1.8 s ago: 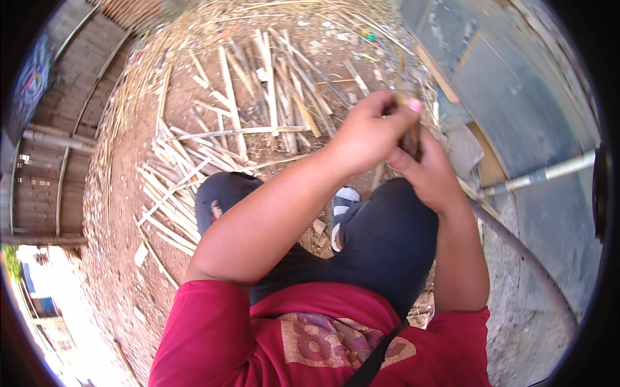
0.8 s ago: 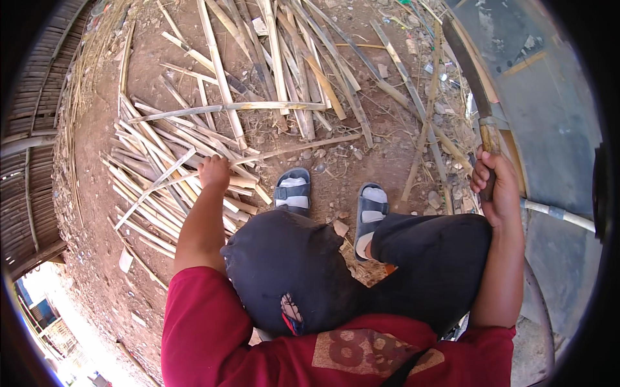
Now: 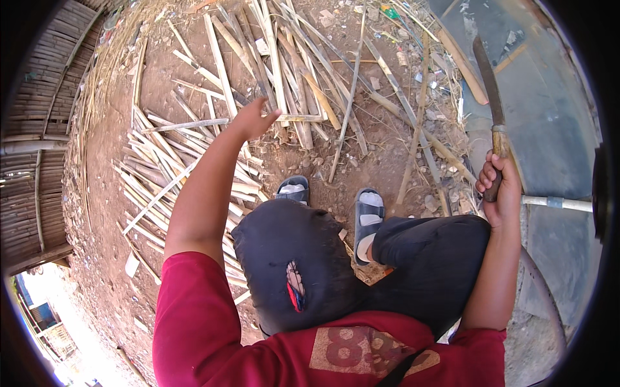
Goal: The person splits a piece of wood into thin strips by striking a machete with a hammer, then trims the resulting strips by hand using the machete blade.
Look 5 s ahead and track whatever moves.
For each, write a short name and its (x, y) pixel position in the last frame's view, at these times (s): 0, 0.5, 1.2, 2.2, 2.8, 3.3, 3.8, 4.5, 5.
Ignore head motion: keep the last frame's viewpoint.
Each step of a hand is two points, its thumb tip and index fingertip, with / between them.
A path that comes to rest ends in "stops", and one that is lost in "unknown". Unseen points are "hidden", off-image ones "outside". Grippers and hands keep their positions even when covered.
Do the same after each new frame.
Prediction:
machete with wooden handle: (495, 114) (485, 113) (484, 117) (491, 114) (384, 112) (350, 162) (352, 157) (311, 125) (306, 126)
long bamboo strip with brown and grey skin: (231, 121) (237, 120) (212, 108) (245, 91) (228, 89) (237, 96) (229, 108) (209, 103) (211, 109)
left hand: (283, 113)/(266, 98) (291, 132)/(289, 111) (273, 101)/(273, 95) unknown
right hand: (495, 155)/(489, 159) (488, 155)/(483, 158) (484, 163)/(483, 164) (489, 171)/(473, 167) (410, 178)/(399, 182) (351, 209)/(362, 181) (354, 186)/(366, 183) (330, 193)/(342, 182) (326, 199)/(337, 185)

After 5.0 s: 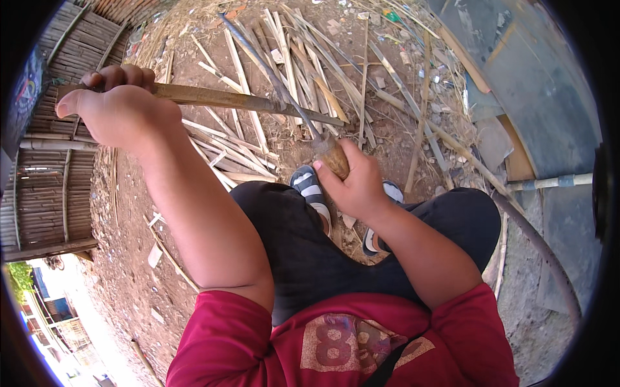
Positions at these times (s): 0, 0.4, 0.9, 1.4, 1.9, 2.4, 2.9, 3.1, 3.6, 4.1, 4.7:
machete with wooden handle: (298, 108) (328, 105) (294, 119) (305, 126) (311, 122) (311, 112) (309, 124) (328, 130) (332, 121) (330, 129) (317, 125)
long bamboo strip with brown and grey skin: (225, 99) (230, 101) (231, 99) (242, 99) (238, 101) (236, 99) (243, 97) (240, 103) (244, 100) (241, 102) (233, 100)
left hand: (60, 115)/(106, 79) (69, 116)/(113, 83) (49, 107)/(96, 79) (47, 106)/(82, 94) (43, 108)/(93, 88) (45, 109)/(89, 94) (45, 103)/(89, 91) (49, 105)/(90, 93) (53, 104)/(86, 94) (54, 109)/(84, 99) (49, 112)/(87, 96)
right hand: (317, 167)/(329, 158) (326, 153)/(338, 152) (312, 166)/(324, 158) (320, 169)/(329, 159) (328, 166)/(339, 158) (325, 167)/(336, 159) (329, 170)/(338, 163) (337, 170)/(345, 164) (337, 155)/(344, 152) (337, 160)/(339, 162) (329, 163)/(329, 163)

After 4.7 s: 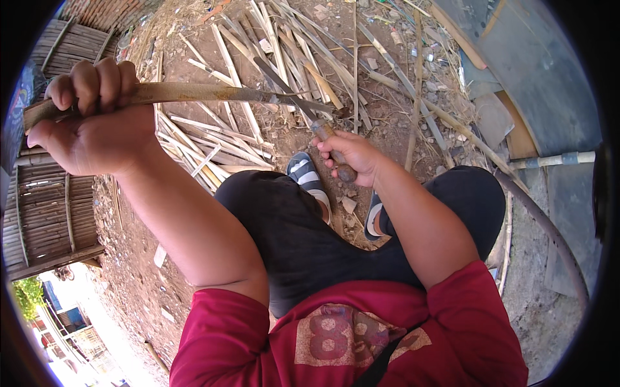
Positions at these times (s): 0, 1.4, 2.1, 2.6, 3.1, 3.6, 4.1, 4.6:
machete with wooden handle: (304, 109) (312, 108) (301, 96) (299, 96) (298, 102) (318, 101) (306, 99) (299, 102)
left hand: (34, 129)/(67, 108) (29, 125)/(49, 112) (32, 121)/(53, 109) stops
right hand: (319, 147)/(320, 147) (317, 144)/(321, 143) (314, 144)/(320, 143) (317, 143)/(323, 141) (311, 145)/(313, 144) (326, 141)/(329, 140) (311, 144)/(314, 142) (303, 145)/(308, 143)

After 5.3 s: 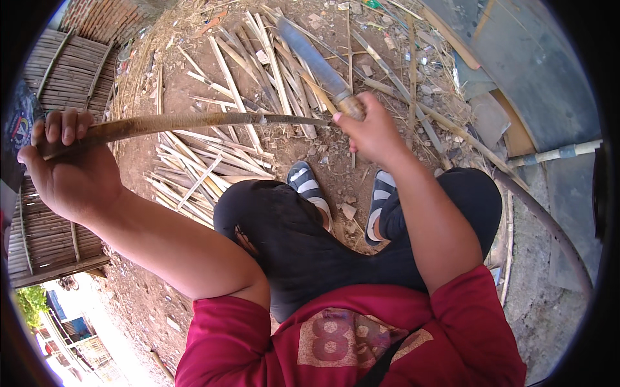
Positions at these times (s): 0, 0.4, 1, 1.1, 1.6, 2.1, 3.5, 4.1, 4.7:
machete with wooden handle: (327, 77) (278, 123) (296, 101) (282, 105) (288, 157) (292, 125) (270, 128) (292, 134) (288, 132)
long bamboo strip with brown and grey skin: (194, 119) (193, 112) (190, 111) (190, 113) (187, 110) (192, 111) (194, 116) (200, 105) (205, 113)
left hand: (25, 154)/(45, 141) (40, 115)/(51, 121) (34, 121)/(51, 121) (33, 129)/(52, 121) (36, 136)/(53, 117) (37, 121)/(49, 137) (45, 126)/(58, 140) (43, 109)/(57, 123) (55, 120)/(63, 128)
right hand: (334, 114)/(345, 113) (307, 159)/(318, 144) (316, 146)/(326, 131) (302, 154)/(312, 134) (302, 171)/(309, 149) (313, 165)/(319, 140) (306, 169)/(310, 143) (314, 163)/(319, 141) (311, 171)/(317, 154)

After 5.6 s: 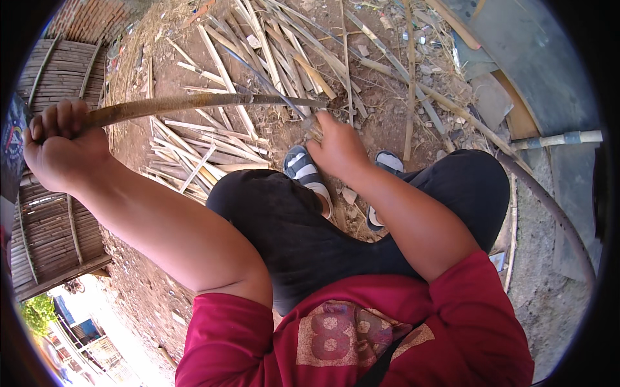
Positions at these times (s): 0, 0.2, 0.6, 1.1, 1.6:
machete with wooden handle: (289, 103) (299, 111) (293, 113) (295, 113) (301, 100)
long bamboo strip with brown and grey skin: (188, 101) (186, 100) (177, 109) (173, 111) (179, 107)
left hand: (37, 122)/(44, 132) (36, 124)/(44, 133) (18, 147)/(24, 159) (18, 140)/(31, 152) unknown
right hand: (313, 143)/(320, 125) (324, 150)/(331, 130) (314, 148)/(321, 128) (322, 149)/(328, 131) (322, 143)/(330, 125)

